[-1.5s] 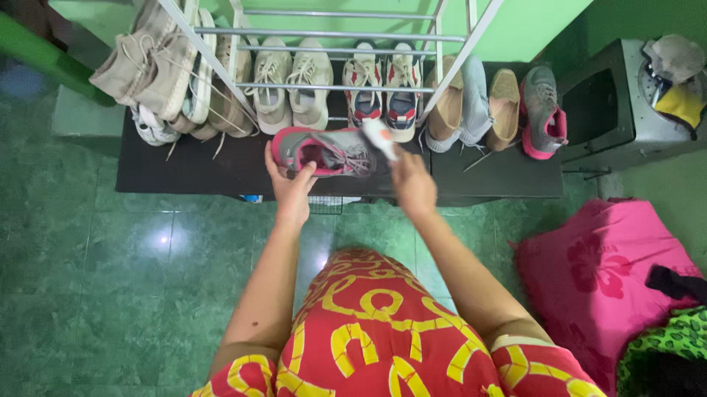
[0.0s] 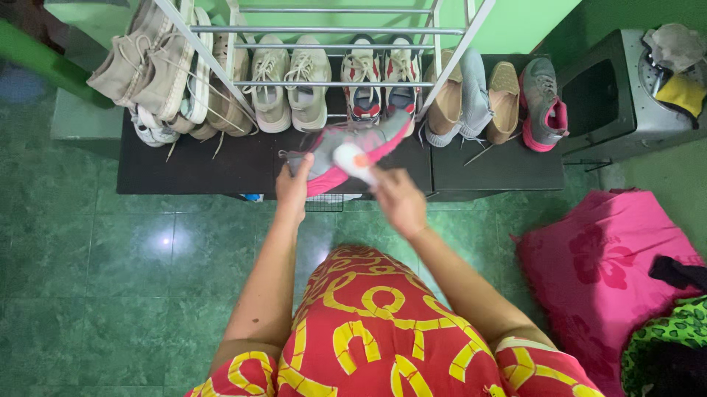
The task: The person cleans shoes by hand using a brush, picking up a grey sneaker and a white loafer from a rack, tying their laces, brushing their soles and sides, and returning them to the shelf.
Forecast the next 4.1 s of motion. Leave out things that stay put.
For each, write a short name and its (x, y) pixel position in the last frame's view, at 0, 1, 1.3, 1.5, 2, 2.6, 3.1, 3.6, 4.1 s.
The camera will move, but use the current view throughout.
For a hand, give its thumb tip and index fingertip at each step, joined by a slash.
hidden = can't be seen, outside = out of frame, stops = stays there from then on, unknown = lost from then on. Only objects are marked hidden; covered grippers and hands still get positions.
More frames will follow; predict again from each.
grey and pink sneaker: (345, 150) (358, 154) (365, 160) (367, 164) (365, 165) (351, 153) (347, 143) (342, 152) (376, 159)
white shoe brush: (359, 165) (412, 129) (412, 136) (387, 143) (383, 141) (408, 134) (342, 168) (406, 131) (451, 126)
left hand: (309, 156)/(305, 155) (342, 183)/(320, 144) (351, 195)/(345, 152) (353, 198)/(354, 160) (351, 196)/(349, 159) (337, 176)/(313, 143) (308, 151)/(289, 147) (324, 165)/(300, 148) (345, 191)/(329, 150)
right hand: (373, 188)/(371, 167) (420, 152)/(423, 136) (421, 156)/(423, 142) (402, 166)/(401, 151) (396, 162)/(397, 146) (414, 155)/(417, 139) (366, 187)/(364, 169) (410, 155)/(412, 139) (430, 146)/(435, 146)

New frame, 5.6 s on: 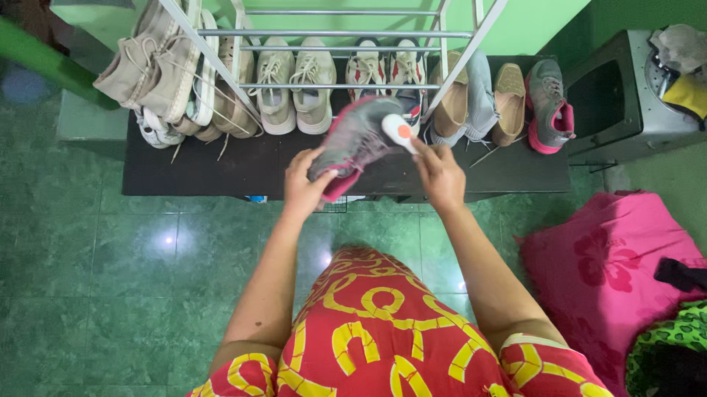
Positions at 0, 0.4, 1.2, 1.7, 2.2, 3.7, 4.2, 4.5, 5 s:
grey and pink sneaker: (356, 141) (358, 151) (350, 147) (362, 171) (370, 186) (391, 177) (348, 129) (298, 100) (273, 56)
white shoe brush: (403, 136) (424, 116) (363, 168) (412, 138) (460, 165) (469, 157) stops
left hand: (334, 174)/(322, 148) (328, 167)/(330, 159) (314, 161)/(338, 167) (327, 174)/(335, 172) (341, 182)/(345, 184) (365, 184)/(361, 179) (316, 158)/(310, 143) (277, 133)/(274, 123) (266, 94)/(260, 82)
right hand: (412, 159)/(412, 141) (427, 144)/(432, 124) (374, 195)/(373, 176) (415, 163)/(420, 146) (455, 181)/(457, 179) (453, 174)/(461, 167) (353, 167)/(365, 127) (290, 193)/(292, 123) (281, 134)/(278, 103)

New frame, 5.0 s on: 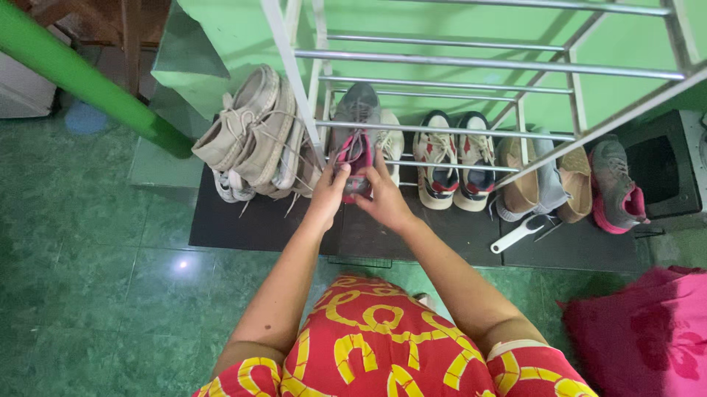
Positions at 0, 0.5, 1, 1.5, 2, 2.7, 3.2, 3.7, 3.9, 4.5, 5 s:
grey and pink sneaker: (356, 135) (354, 121) (356, 120) (326, 128) stops
grey and pink sneaker: (615, 185) (615, 185) (615, 185) (615, 185) (615, 185) (666, 178) (611, 189) (627, 176) (611, 176) (545, 209) (430, 219)
left hand: (346, 165)/(338, 152) (356, 166)/(337, 146) (356, 174)/(334, 153) (444, 217)/(452, 200) (579, 248)/(586, 218) (626, 236)/(631, 212) (615, 231)/(615, 208) (620, 218)/(602, 176) (621, 220)/(601, 168) (506, 236)/(527, 200) (420, 256)/(417, 221)
right hand: (355, 199)/(357, 173) (354, 175)/(359, 148) (357, 176)/(368, 133) (446, 196)/(445, 176) (590, 239)/(596, 216) (657, 223)/(685, 206) (619, 236)/(627, 220) (607, 232)/(621, 223) (596, 238)/(611, 229) (518, 263)/(544, 238) (437, 261)/(447, 232)

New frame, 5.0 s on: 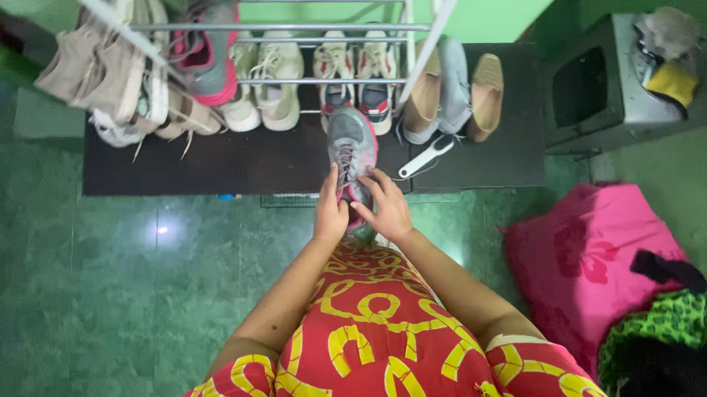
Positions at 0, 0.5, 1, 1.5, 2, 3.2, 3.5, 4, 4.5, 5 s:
grey and pink sneaker: (351, 163) (314, 184) (319, 186) (320, 177) (321, 178) (328, 178) (329, 179) (328, 178) (325, 178) (333, 178)
left hand: (340, 203)/(333, 165) (311, 204)/(298, 177) (320, 209)/(321, 179) (322, 184)/(319, 181) (327, 168)/(330, 165) (321, 169)/(325, 165) (321, 174)/(325, 170) (324, 168)/(322, 162) (288, 177)/(292, 176) (272, 191)/(277, 191)
right hand: (353, 206)/(362, 176) (324, 199)/(331, 184) (329, 177)/(333, 174) (335, 176)/(339, 172) (328, 152)/(335, 147) (340, 167)/(337, 163) (347, 160)/(335, 166) (342, 159)/(342, 154) (353, 160)/(358, 157) (366, 180)/(374, 178)

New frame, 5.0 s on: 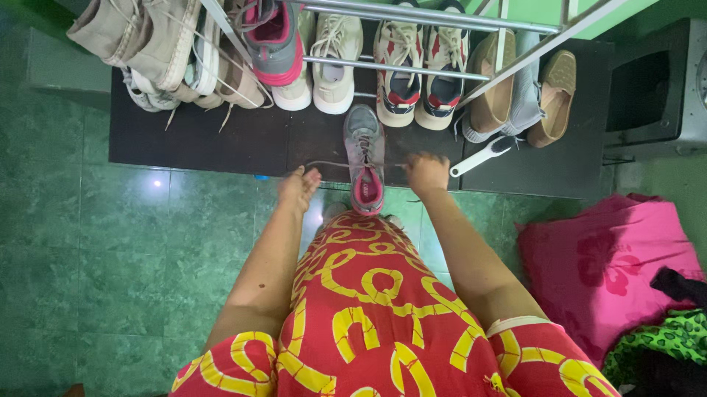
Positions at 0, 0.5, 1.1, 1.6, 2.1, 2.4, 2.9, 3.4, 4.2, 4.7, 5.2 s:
left hand: (301, 168)/(306, 168) (365, 176)/(357, 173) (345, 163)/(342, 171) (357, 145)/(361, 148) (363, 157)/(368, 145) (367, 156)/(372, 154) (366, 150)/(367, 156) (368, 161)/(367, 156) (369, 171)/(363, 164) (347, 169)/(345, 168) (325, 170)/(322, 160)
right hand: (405, 167)/(414, 166) (381, 167)/(385, 163) (408, 157)/(411, 164) (380, 143)/(378, 146) (374, 156)/(362, 146) (374, 156)/(374, 148) (373, 160)/(376, 152) (376, 162)/(377, 156) (376, 163)/(370, 151) (402, 155)/(403, 144) (402, 152)/(402, 142)

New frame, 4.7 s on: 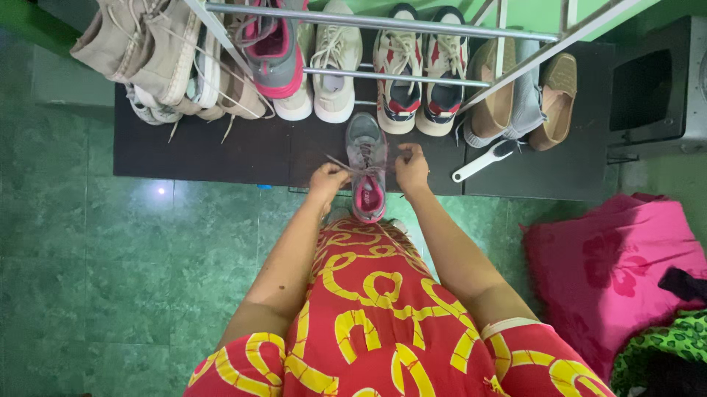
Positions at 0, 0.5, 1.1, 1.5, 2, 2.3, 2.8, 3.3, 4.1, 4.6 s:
grey and pink sneaker: (367, 167) (367, 165) (367, 163) (368, 163) (366, 164) (363, 164) (353, 161) (342, 157) (331, 156) (364, 150)
white shoe brush: (483, 161) (483, 161) (483, 161) (483, 161) (483, 161) (483, 161) (483, 161) (459, 146) (456, 161) (386, 165)
left hand: (348, 173)/(346, 172) (326, 175)/(323, 165) (328, 170)/(331, 168) (354, 188)/(356, 174) (339, 178)/(340, 179) (333, 195)/(337, 161) (365, 190)/(362, 161) (346, 185)/(316, 164) (324, 191)/(305, 171) (344, 179)/(332, 157)
right hand: (402, 158)/(403, 147) (402, 155)/(402, 144) (406, 158)/(408, 147) (395, 168)/(387, 158) (394, 164)/(392, 164) (389, 167)/(385, 165) (402, 169)/(401, 158) (431, 171)/(441, 163) (436, 185)/(451, 176) (389, 177)/(387, 155)

